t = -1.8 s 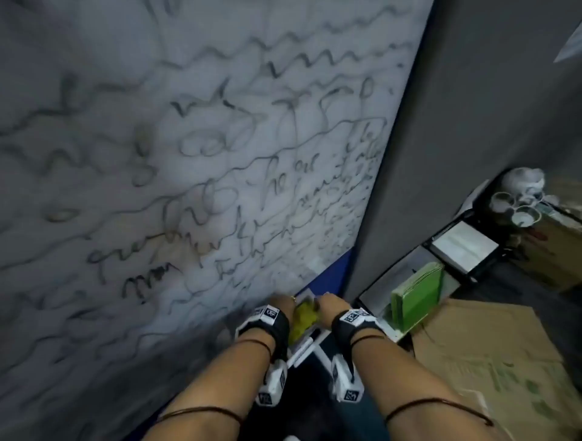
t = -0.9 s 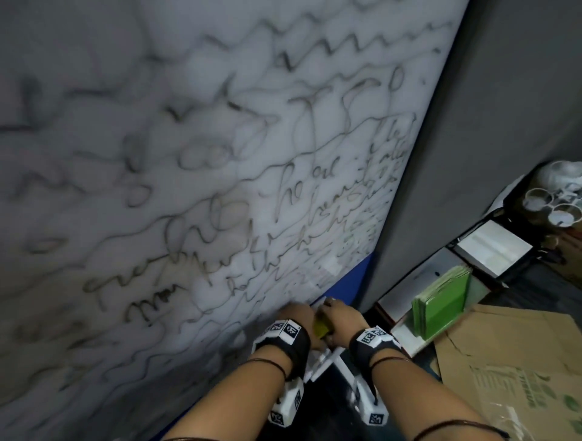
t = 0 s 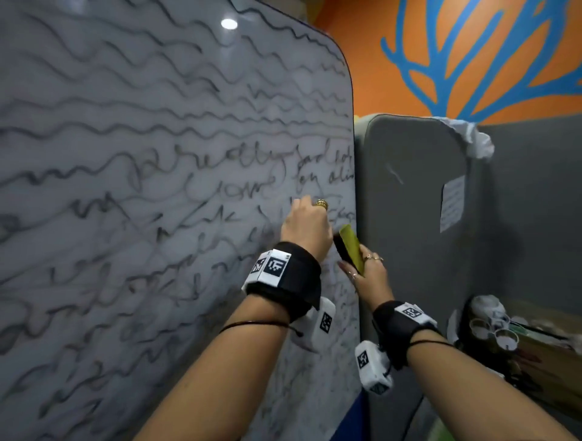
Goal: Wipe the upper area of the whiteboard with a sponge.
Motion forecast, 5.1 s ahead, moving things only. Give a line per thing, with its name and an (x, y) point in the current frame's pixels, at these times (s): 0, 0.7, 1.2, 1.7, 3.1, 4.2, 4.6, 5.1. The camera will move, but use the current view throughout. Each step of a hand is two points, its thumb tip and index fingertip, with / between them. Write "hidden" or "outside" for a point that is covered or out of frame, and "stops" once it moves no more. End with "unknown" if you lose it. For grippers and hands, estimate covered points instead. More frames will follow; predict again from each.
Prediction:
yellow-green sponge: (349, 248) (345, 102) (342, 80) (344, 76) (342, 67) (338, 85) (340, 84) (337, 65)
left hand: (326, 214)/(322, 208) (302, 77)/(306, 48) (296, 37)/(283, 10) (295, 39)/(282, 3) (269, 29)/outside (271, 34)/outside stops
right hand: (338, 261)/(351, 245) (346, 116)/(352, 92) (338, 94)/(348, 71) (338, 90)/(348, 69) (335, 75)/(347, 67) (336, 95)/(347, 83) (337, 94)/(349, 82) (336, 75)/(345, 60)

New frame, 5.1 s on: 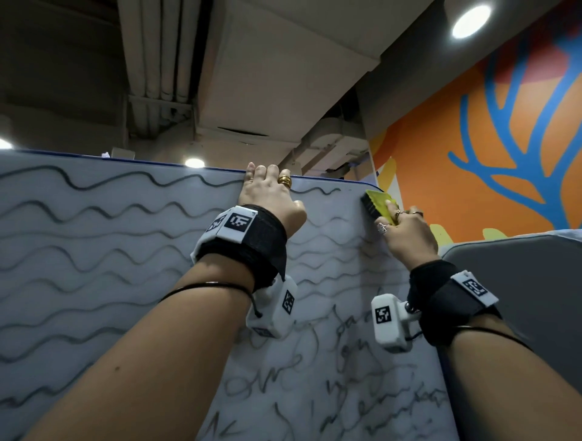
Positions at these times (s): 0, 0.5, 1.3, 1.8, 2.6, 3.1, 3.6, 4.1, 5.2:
yellow-green sponge: (379, 206) (354, 208) (312, 199) (322, 206) (299, 205) (276, 207) (245, 196) (214, 192) (210, 196)
left hand: (293, 197)/(284, 167) (228, 187)/(221, 173) (222, 190)/(223, 176) (225, 191)/(223, 167) (220, 189)/(215, 172) (167, 181)/(151, 164) (177, 189)/(148, 156) (176, 180)/(148, 155) outside/(17, 141)
right hand: (379, 217)/(390, 199) (350, 218)/(363, 200) (304, 214)/(322, 191) (313, 219)/(333, 201) (295, 219)/(310, 195) (268, 223)/(288, 197) (234, 214)/(256, 183) (198, 214)/(224, 181) (192, 215)/(226, 188)

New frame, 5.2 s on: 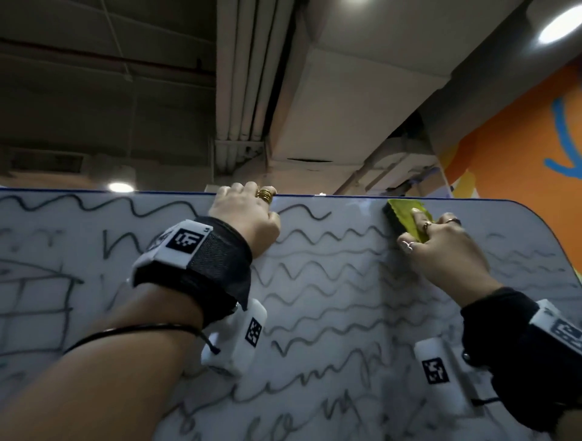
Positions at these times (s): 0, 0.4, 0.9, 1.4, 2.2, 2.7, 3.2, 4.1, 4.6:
yellow-green sponge: (407, 218) (335, 216) (318, 221) (295, 213) (267, 209) (231, 209) (199, 207) (83, 200) (24, 201)
left hand: (269, 205)/(267, 186) (267, 198)/(273, 183) (263, 206)/(274, 190) (262, 204)/(264, 191) (149, 202)/(166, 196) (147, 201)/(170, 192) (146, 186)/(161, 190) outside/(1, 189) outside
right hand: (400, 234)/(414, 210) (335, 240)/(337, 197) (322, 248)/(313, 204) (297, 245)/(284, 201) (265, 236)/(255, 202) (230, 230)/(233, 206) (196, 231)/(190, 203) (73, 223)/(76, 191) (11, 230)/(18, 193)

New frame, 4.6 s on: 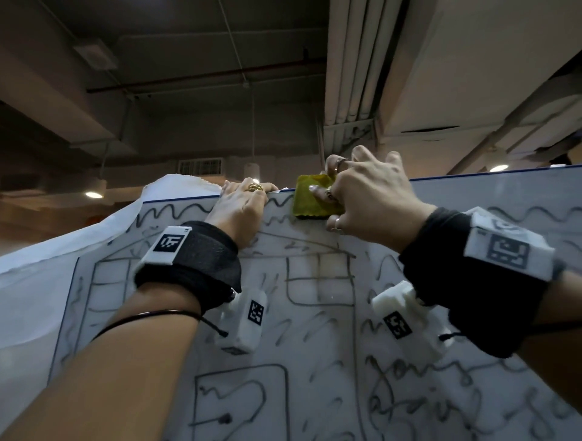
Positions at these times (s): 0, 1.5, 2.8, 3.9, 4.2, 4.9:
yellow-green sponge: (317, 196) (267, 218) (175, 217) (97, 242) (192, 216) (217, 214)
left hand: (254, 192)/(270, 184) (156, 207)/(185, 206) (73, 213)/(109, 192) (43, 219)/(60, 191) (34, 218)/(55, 191) (43, 237)/(67, 201)
right hand: (317, 218)/(308, 191) (259, 238)/(265, 204) (168, 255)/(187, 214) (106, 262)/(103, 231) (191, 237)/(196, 203) (215, 238)/(224, 201)

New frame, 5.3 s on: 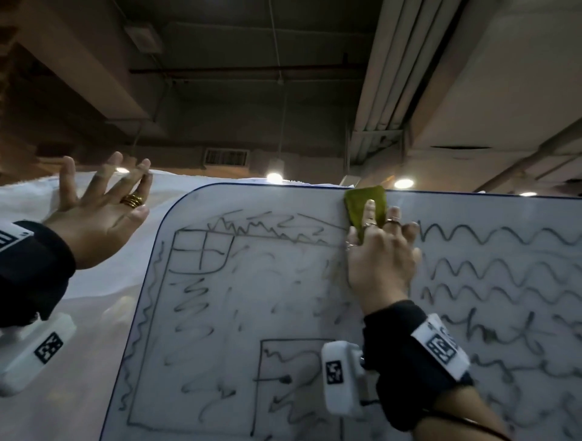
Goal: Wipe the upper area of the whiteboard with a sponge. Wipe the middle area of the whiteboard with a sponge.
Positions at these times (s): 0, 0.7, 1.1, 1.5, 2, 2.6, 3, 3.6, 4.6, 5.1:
yellow-green sponge: (366, 210) (191, 231) (192, 219) (183, 224) (180, 227) (197, 235) (223, 236) (277, 228) (218, 217) (262, 223)
left hand: (151, 197)/(154, 185) (149, 211)/(161, 179) (128, 243)/(139, 206) (121, 289)/(138, 255) (117, 296)/(142, 262) (120, 314)/(146, 267) (126, 300)/(146, 267) (249, 218)/(263, 247) (206, 238)/(219, 190) (264, 241)/(277, 203)
right hand: (355, 226)/(370, 203) (197, 238)/(190, 228) (197, 234)/(187, 221) (189, 238)/(183, 227) (184, 244)/(177, 233) (204, 246)/(197, 236) (234, 264)/(228, 252) (277, 253)/(298, 208) (405, 187)/(412, 193) (404, 188)/(407, 195)

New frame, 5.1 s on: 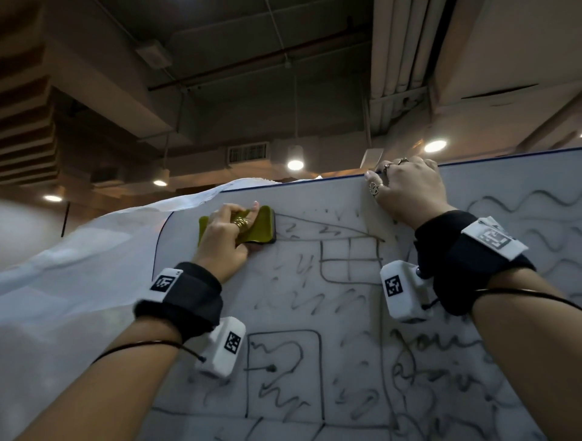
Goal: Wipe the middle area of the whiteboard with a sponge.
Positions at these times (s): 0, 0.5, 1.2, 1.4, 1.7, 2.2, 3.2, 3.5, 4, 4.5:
yellow-green sponge: (239, 226) (273, 228) (237, 224) (228, 223) (276, 219) (300, 216) (349, 214) (356, 213) (364, 212) (387, 211)
left hand: (244, 243)/(251, 206) (288, 244)/(294, 207) (244, 250)/(262, 218) (241, 246)/(253, 216) (285, 243)/(292, 221) (315, 234)/(330, 201) (366, 229)/(380, 194) (373, 230)/(385, 189) (381, 227)/(395, 187) (396, 228)/(390, 215)
right hand: (370, 171)/(380, 175) (363, 171)/(380, 174) (360, 172)/(379, 170) (361, 171)/(380, 170) (365, 170)/(380, 173) (371, 170)/(379, 172) (450, 156)/(461, 176) (451, 153)/(452, 173) (447, 155)/(444, 169) (455, 154)/(468, 166)

